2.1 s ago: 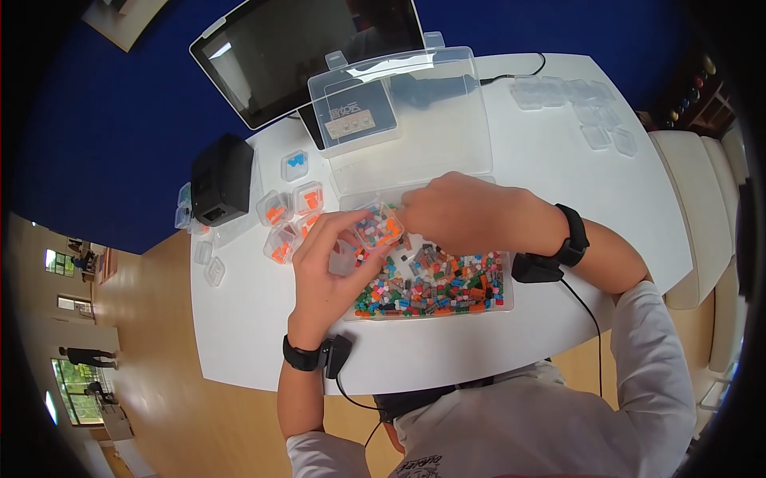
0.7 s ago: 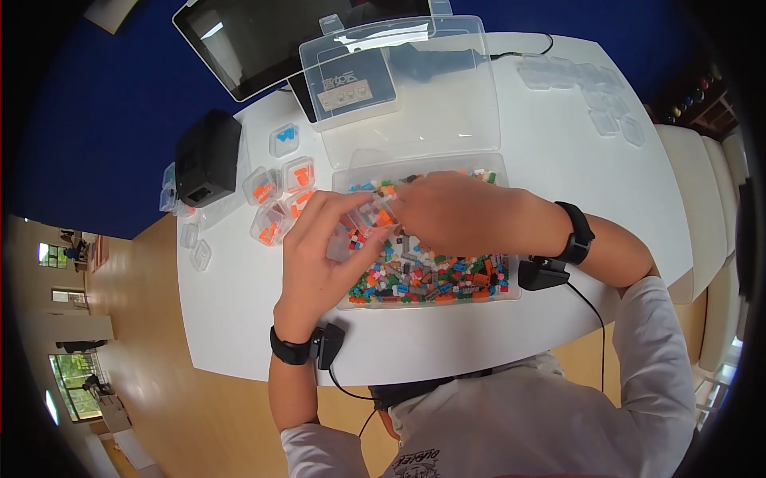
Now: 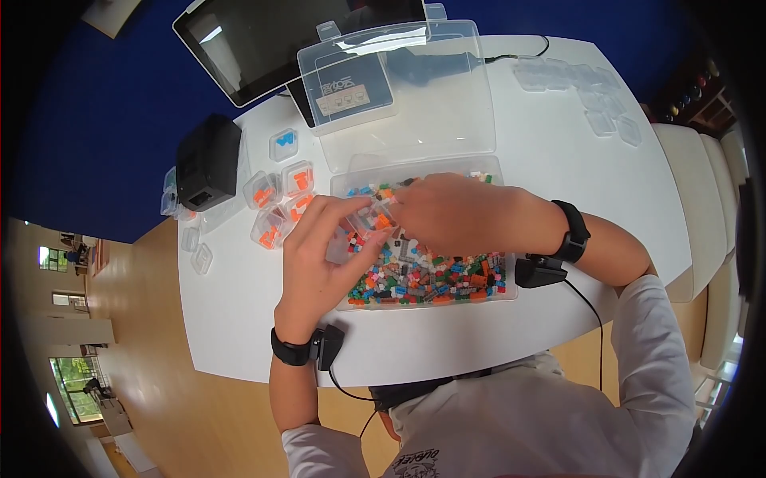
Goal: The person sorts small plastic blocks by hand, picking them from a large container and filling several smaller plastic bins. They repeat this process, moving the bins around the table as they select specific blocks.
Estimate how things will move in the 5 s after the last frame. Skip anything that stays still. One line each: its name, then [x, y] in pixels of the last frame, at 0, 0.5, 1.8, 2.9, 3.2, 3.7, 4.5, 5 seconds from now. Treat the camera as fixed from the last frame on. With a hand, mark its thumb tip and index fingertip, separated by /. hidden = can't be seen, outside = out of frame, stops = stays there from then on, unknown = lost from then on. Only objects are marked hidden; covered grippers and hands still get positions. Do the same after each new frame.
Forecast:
left hand: [378, 238]/[368, 202] [376, 237]/[368, 201] [375, 238]/[365, 210] [366, 240]/[354, 238] [368, 243]/[356, 237] [369, 245]/[360, 240] [371, 245]/[355, 220] [371, 234]/[347, 202]
right hand: [430, 246]/[417, 222] [428, 245]/[415, 220] [426, 246]/[421, 227] [434, 215]/[418, 212] [428, 212]/[412, 208] [432, 220]/[411, 210] [383, 229]/[393, 212] [420, 207]/[421, 196]

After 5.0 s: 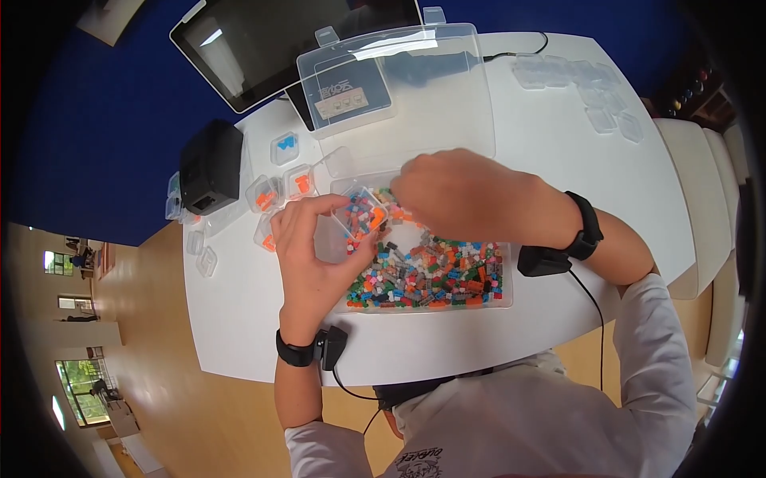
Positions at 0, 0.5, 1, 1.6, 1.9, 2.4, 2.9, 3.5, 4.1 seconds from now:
left hand: [370, 237]/[345, 206] [370, 242]/[351, 207] [372, 245]/[355, 207] [370, 245]/[356, 208] [375, 246]/[359, 208] [366, 244]/[358, 206] [373, 246]/[359, 204] [377, 239]/[298, 172] [370, 237]/[314, 178]
right hand: [418, 209]/[419, 199] [425, 228]/[415, 218] [422, 200]/[423, 198] [437, 219]/[427, 204] [412, 210]/[400, 201] [415, 215]/[407, 209] [424, 213]/[422, 201] [388, 192]/[346, 146] [384, 232]/[367, 222]

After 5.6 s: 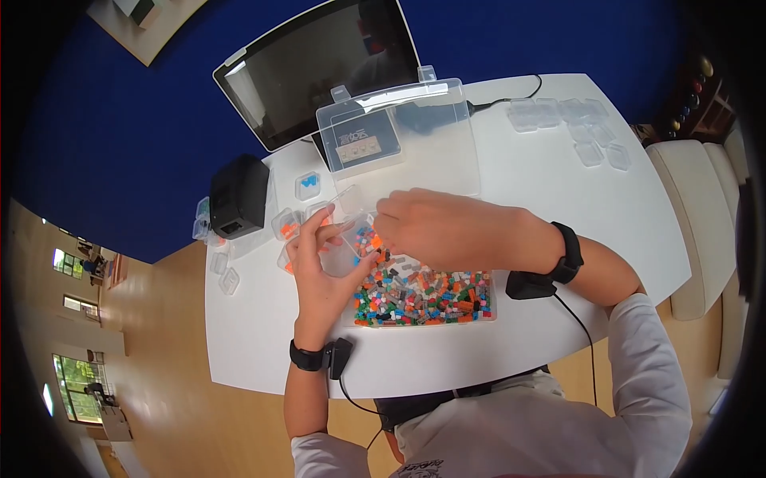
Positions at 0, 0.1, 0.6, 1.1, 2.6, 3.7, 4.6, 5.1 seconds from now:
small clear lidded bin with orange blocks: [364, 237] [360, 238] [365, 236] [365, 237] [360, 245] [312, 226] [317, 239] [317, 236]
left hand: [371, 259]/[330, 209] [374, 262]/[333, 209] [373, 258]/[335, 209] [371, 258]/[335, 211] [373, 263]/[335, 224] [324, 251]/[302, 252] [306, 261]/[302, 238] [295, 274]/[288, 243]
right hand: [412, 246]/[406, 239] [399, 249]/[391, 242] [433, 238]/[426, 228] [426, 258]/[408, 257] [371, 256]/[352, 218] [394, 220]/[374, 194] [558, 166]/[559, 129] [558, 163]/[560, 134]

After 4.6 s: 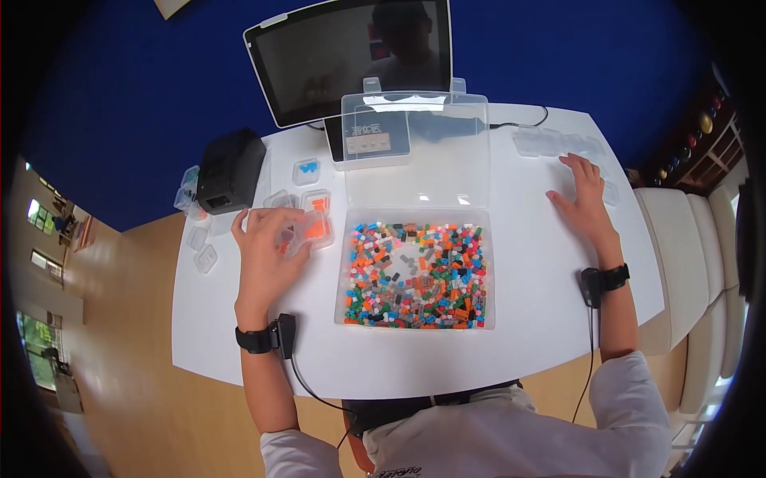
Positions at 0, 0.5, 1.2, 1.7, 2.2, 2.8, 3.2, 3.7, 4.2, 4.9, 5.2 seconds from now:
small clear hinged plastic bin: hidden hidden [590, 185] [562, 189] [326, 284] [364, 263] [384, 251] [411, 235] [342, 213] [384, 230] [393, 236]
left hand: [299, 248]/[300, 222] [284, 261]/[283, 225] [256, 232]/[258, 221] [302, 229]/[309, 228] [387, 263]/[381, 206] [371, 263]/[355, 208] [379, 274]/[351, 211] [382, 270]/[396, 255] [326, 224]/[323, 199] [364, 240]/[367, 215] [378, 254]/[384, 226]
right hand: [556, 193]/[564, 160] [556, 191]/[562, 165] [603, 181]/[599, 161] [557, 196]/[563, 175] [398, 277]/[364, 242] [397, 267]/[353, 264] [400, 261]/[378, 247] [393, 207]/[387, 187] [402, 283]/[399, 277] [418, 277]/[412, 273] [406, 253]/[399, 234]

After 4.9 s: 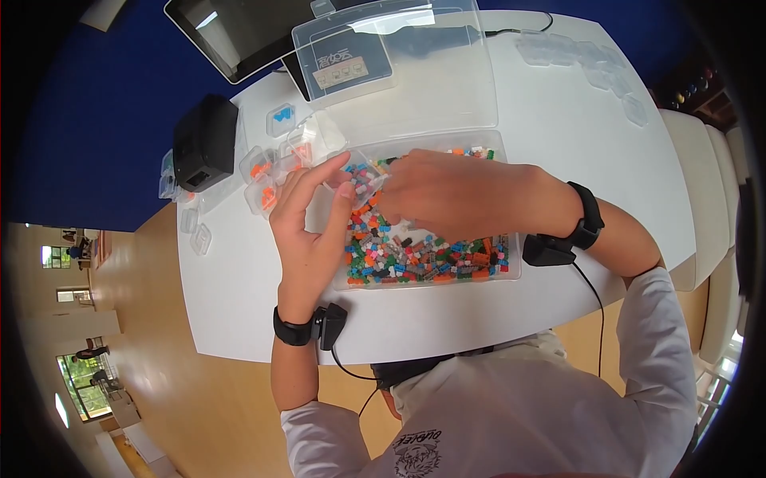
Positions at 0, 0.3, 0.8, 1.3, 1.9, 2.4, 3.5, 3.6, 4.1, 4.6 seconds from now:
small clear hinged plastic bin: [357, 177] [372, 183] [343, 173] [363, 185] [354, 178] [362, 187] [361, 178] [361, 178] [360, 179] hidden
left hand: [346, 187]/[345, 157] [367, 201]/[369, 166] [332, 185]/[329, 155] [351, 200]/[349, 164] [344, 191]/[341, 158] [357, 206]/[357, 169] [350, 191]/[346, 157] unknown
right hand: [423, 219]/[415, 216] [397, 198]/[385, 176] [426, 232]/[423, 217] [388, 178]/[401, 160] [426, 247]/[422, 236] [403, 217]/[404, 204] [430, 237]/[425, 232] [427, 241]/[421, 237] [425, 242]/[419, 240] [438, 236]/[440, 240]

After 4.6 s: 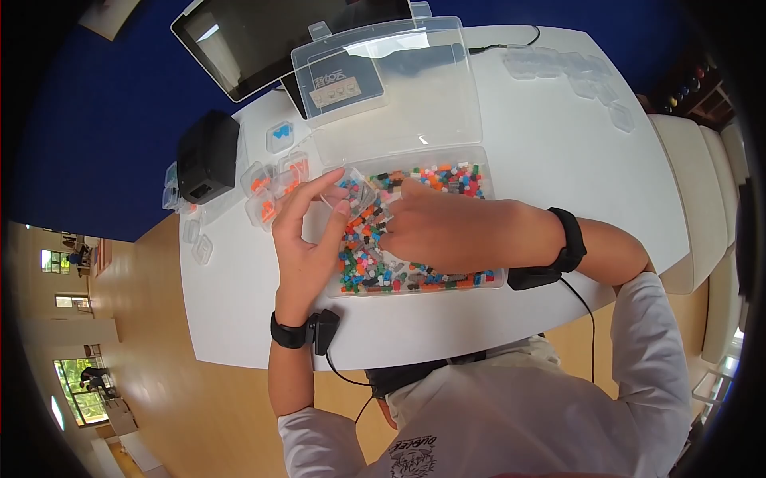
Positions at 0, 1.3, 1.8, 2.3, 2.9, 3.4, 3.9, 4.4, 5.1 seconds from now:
right hand: [424, 245]/[426, 248] [417, 274]/[409, 263] [422, 268]/[414, 255] [411, 251]/[405, 242] [391, 219]/[387, 204] [398, 243]/[383, 231] [393, 247]/[384, 241] [392, 249]/[376, 245] [397, 248]/[385, 237]

